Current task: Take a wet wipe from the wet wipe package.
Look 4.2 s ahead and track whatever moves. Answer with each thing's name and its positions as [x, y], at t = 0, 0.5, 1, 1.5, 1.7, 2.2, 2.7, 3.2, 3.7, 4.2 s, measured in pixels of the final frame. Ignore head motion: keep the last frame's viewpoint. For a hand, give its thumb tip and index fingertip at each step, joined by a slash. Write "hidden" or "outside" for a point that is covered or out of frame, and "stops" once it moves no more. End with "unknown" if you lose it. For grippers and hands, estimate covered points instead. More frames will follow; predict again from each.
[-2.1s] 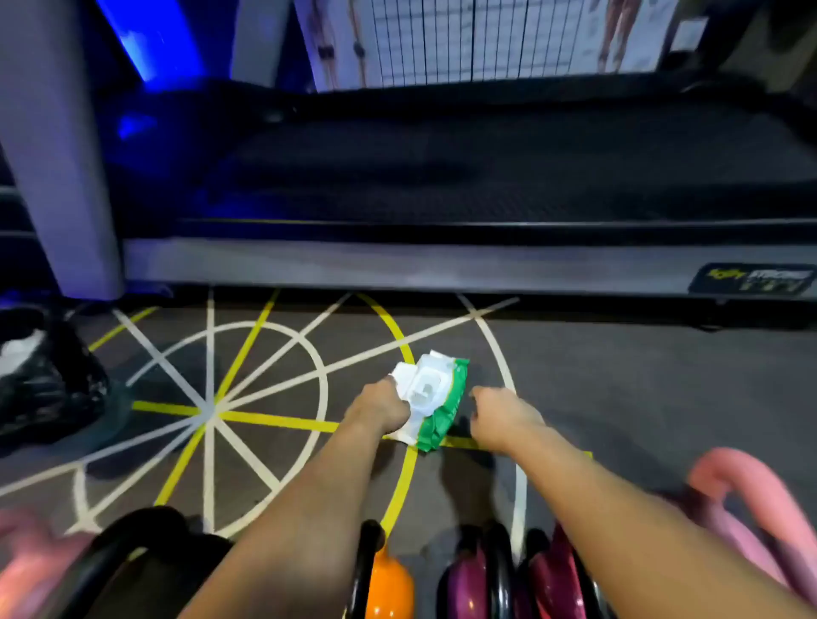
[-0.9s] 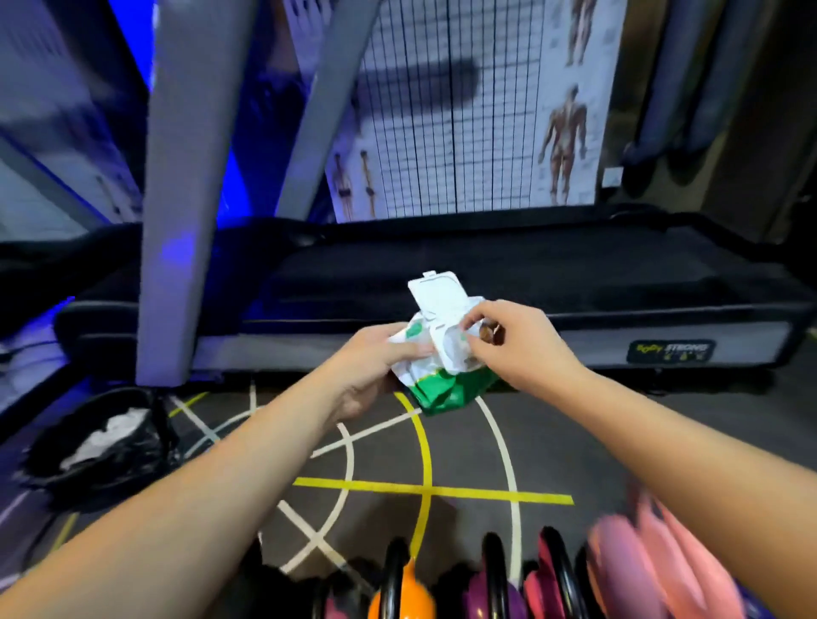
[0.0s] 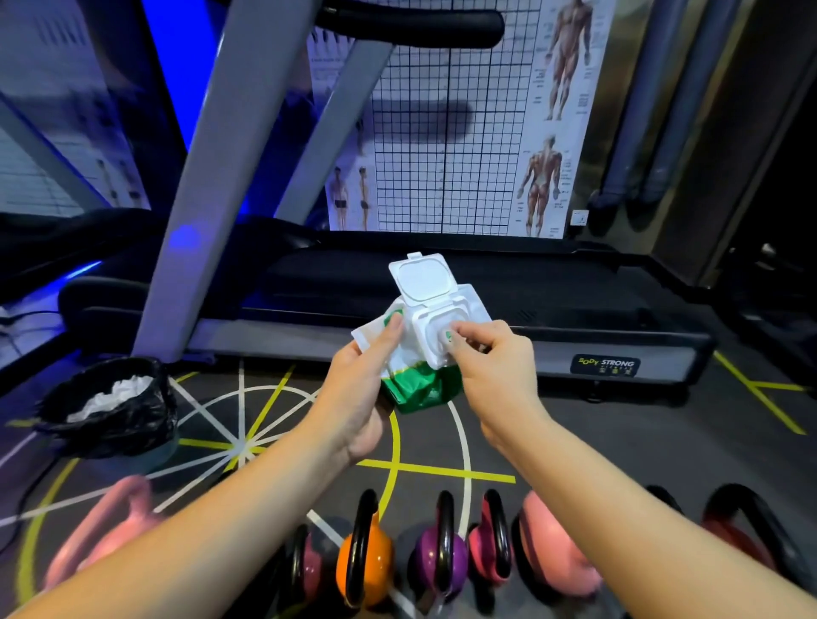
green and white wet wipe package: [424, 347] [412, 356] [438, 366] [365, 428] [386, 411] [391, 450] stops
white wet wipe: hidden [436, 346] [480, 318] [478, 379] [480, 402] [457, 399] [439, 391] [420, 394] [439, 393] [430, 388]
left hand: [403, 323]/[419, 316] [390, 333]/[403, 331] [402, 343]/[414, 345] [356, 399]/[354, 403] [370, 380]/[371, 385] [438, 376]/[433, 401] [443, 373]/[426, 376] [422, 343]/[385, 319] [431, 381]/[430, 362] [422, 363]/[399, 383]
right hand: [447, 330]/[447, 327] [445, 340]/[439, 352] [515, 294]/[493, 303] [496, 352]/[486, 369] [492, 373]/[499, 387] [474, 372]/[465, 393] [463, 354]/[453, 372] [442, 359]/[435, 384] [465, 358]/[462, 352] [447, 379]/[457, 383]

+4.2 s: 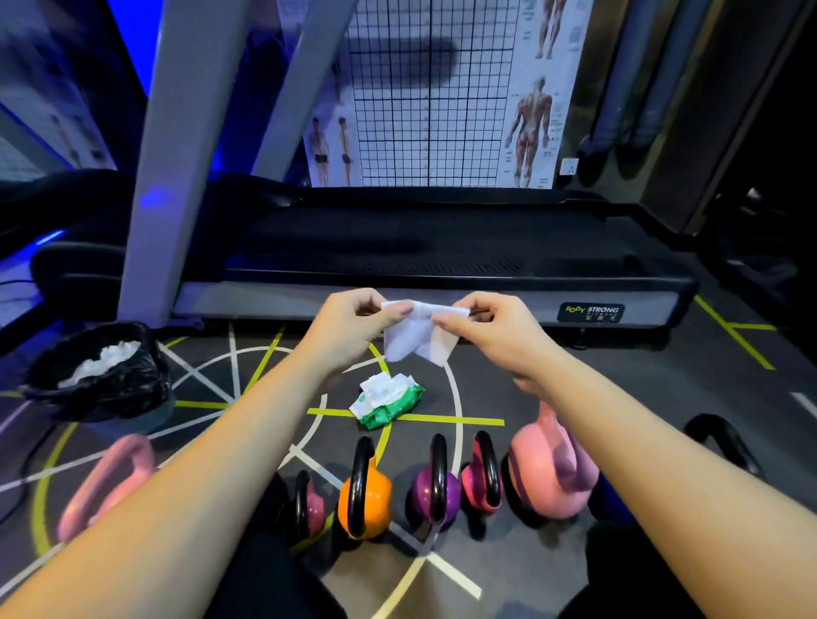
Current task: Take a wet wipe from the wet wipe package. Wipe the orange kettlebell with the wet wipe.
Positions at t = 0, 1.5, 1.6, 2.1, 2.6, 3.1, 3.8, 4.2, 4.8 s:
white wet wipe: [420, 331] [407, 365] [408, 376] [416, 370] [410, 409] [423, 476] [412, 518] [443, 569] [394, 583]
orange kettlebell with black handle: [364, 498] [364, 498] [364, 498] [364, 498] [364, 498] [373, 500] [366, 597] [350, 618] outside
left hand: [412, 306]/[389, 327] [376, 332]/[370, 336] [371, 363]/[364, 363] [369, 403]/[369, 409] [360, 441]/[345, 457] [380, 457]/[375, 476] outside [346, 599]/[338, 599] [356, 592]/[346, 586]
right hand: [436, 321]/[447, 325] [417, 369]/[413, 348] [416, 381]/[403, 359] [425, 364]/[422, 374] [417, 405]/[412, 407] [433, 472]/[433, 475] [421, 519]/[418, 523] [451, 573]/[453, 574] [387, 589]/[382, 581]

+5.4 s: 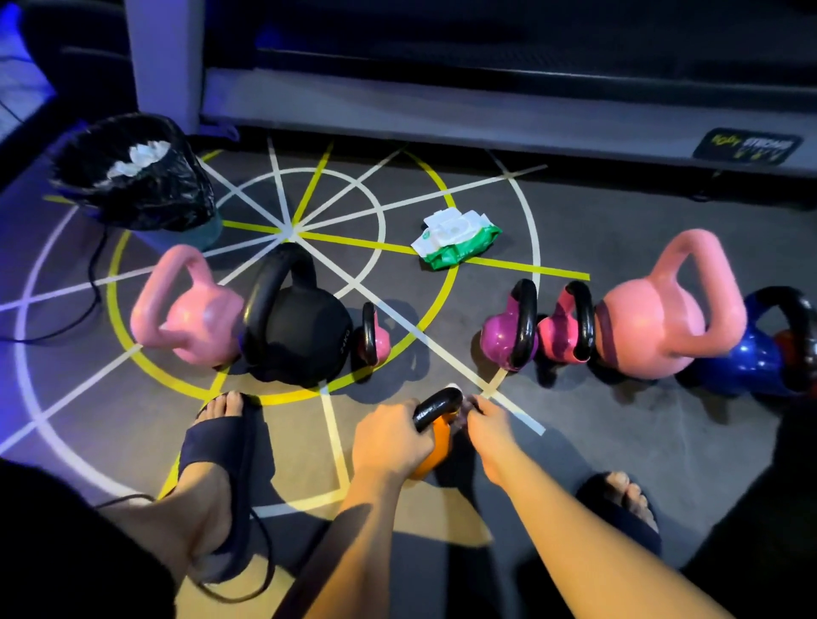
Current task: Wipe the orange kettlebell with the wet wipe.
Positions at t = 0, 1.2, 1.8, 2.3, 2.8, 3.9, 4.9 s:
white wet wipe: [460, 402] [441, 368] [453, 367] [488, 357] [472, 346] [432, 373] [432, 358]
orange kettlebell with black handle: [429, 437] [435, 423] [439, 424] [468, 396] [446, 393] [455, 398] [462, 405]
left hand: [432, 420]/[420, 417] [434, 398]/[428, 404] [434, 408]/[433, 398] [462, 388]/[460, 383] [428, 395]/[406, 367] [429, 386]/[434, 362] [436, 378]/[439, 364]
right hand: [465, 412]/[454, 400] [460, 381]/[441, 362] [468, 377]/[448, 368] [504, 376]/[495, 353] [483, 376]/[473, 341] [487, 378]/[490, 320] [469, 394]/[474, 371]

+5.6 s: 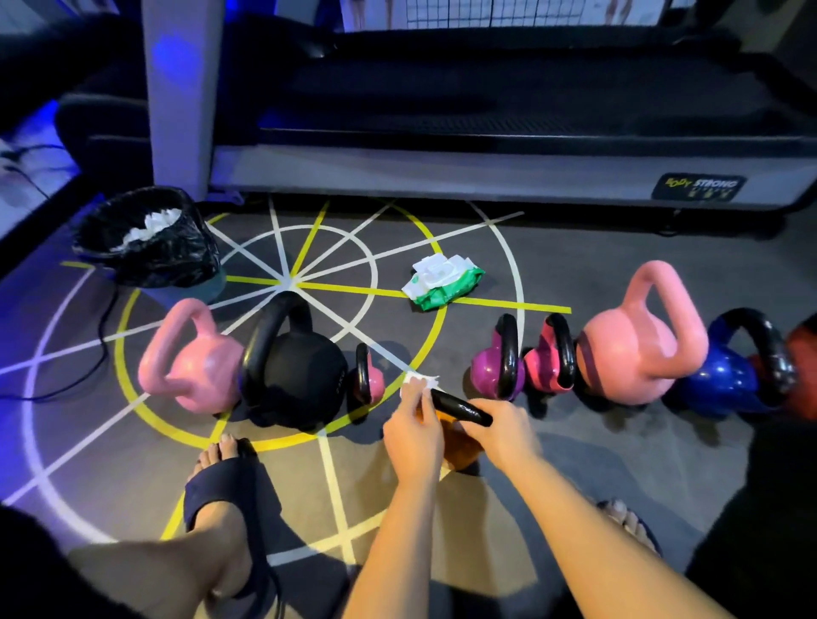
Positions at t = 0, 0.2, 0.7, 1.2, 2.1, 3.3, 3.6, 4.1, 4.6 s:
white wet wipe: [420, 383] [417, 381] [400, 392] [400, 402] [402, 411] [418, 463] [458, 481] [460, 447] hidden
left hand: [424, 392]/[422, 379] [416, 385]/[420, 374] [395, 395]/[403, 392] [395, 409]/[409, 409] [402, 415]/[416, 416] [408, 472]/[417, 473] [439, 478]/[453, 481] [454, 442]/[452, 448] [485, 453]/[484, 444]
right hand: [456, 422]/[457, 406] [455, 425]/[457, 407] [454, 425]/[459, 403] [454, 424]/[462, 401] [455, 423]/[462, 400] [521, 468]/[516, 447] [509, 449]/[507, 432] [519, 454]/[507, 430] [521, 450]/[505, 431]

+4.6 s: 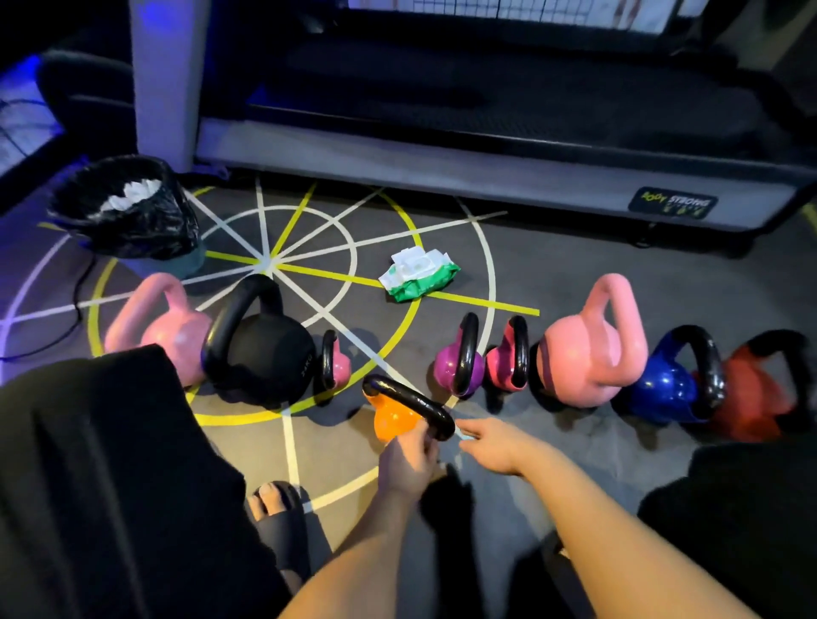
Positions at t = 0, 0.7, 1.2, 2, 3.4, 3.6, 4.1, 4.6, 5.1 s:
white wet wipe: hidden hidden [425, 430] hidden [409, 416] [369, 401] [376, 401] stops
left hand: [432, 443]/[433, 434] [431, 434]/[435, 427] [433, 434]/[441, 431] [427, 431]/[436, 425] [409, 422]/[403, 416] [373, 409]/[372, 398] [373, 408]/[381, 401] [375, 404]/[379, 399] [373, 405]/[369, 401]
right hand: [464, 443]/[454, 424] [453, 456]/[454, 420] [452, 446]/[448, 413] [439, 429]/[446, 411] [427, 427]/[430, 395] [426, 424]/[432, 400] stops

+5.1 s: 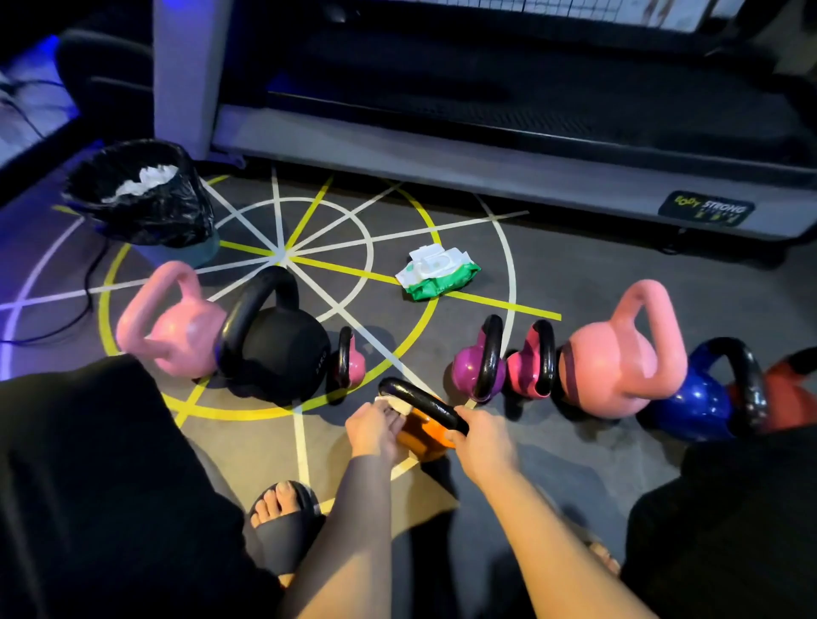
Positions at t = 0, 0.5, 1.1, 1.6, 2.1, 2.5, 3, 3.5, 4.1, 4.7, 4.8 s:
white wet wipe: [394, 405] [393, 402] [414, 413] [446, 441] [446, 438] [427, 438] [508, 388] [500, 420] [506, 424] [489, 417] [484, 409]
orange kettlebell with black handle: [424, 422] [423, 423] [427, 425] [422, 424] [423, 422] [424, 424] [432, 429] [429, 423] [446, 446] stops
left hand: [391, 407]/[385, 402] [387, 407]/[386, 402] [401, 414]/[392, 401] [451, 446]/[428, 409] [449, 452]/[453, 439] [426, 446]/[431, 438] [425, 390]/[411, 413] [448, 406]/[433, 398] [442, 437]/[443, 412] [447, 442]/[442, 415] [446, 441]/[443, 420]
right hand: [449, 429]/[451, 408] [449, 431]/[453, 408] [448, 432]/[455, 409] [463, 451]/[459, 411] [473, 456]/[461, 408] [458, 416]/[463, 403] [503, 399]/[504, 406] [496, 426]/[505, 442] [506, 427]/[504, 420] [491, 410]/[484, 421] [488, 409]/[485, 412]

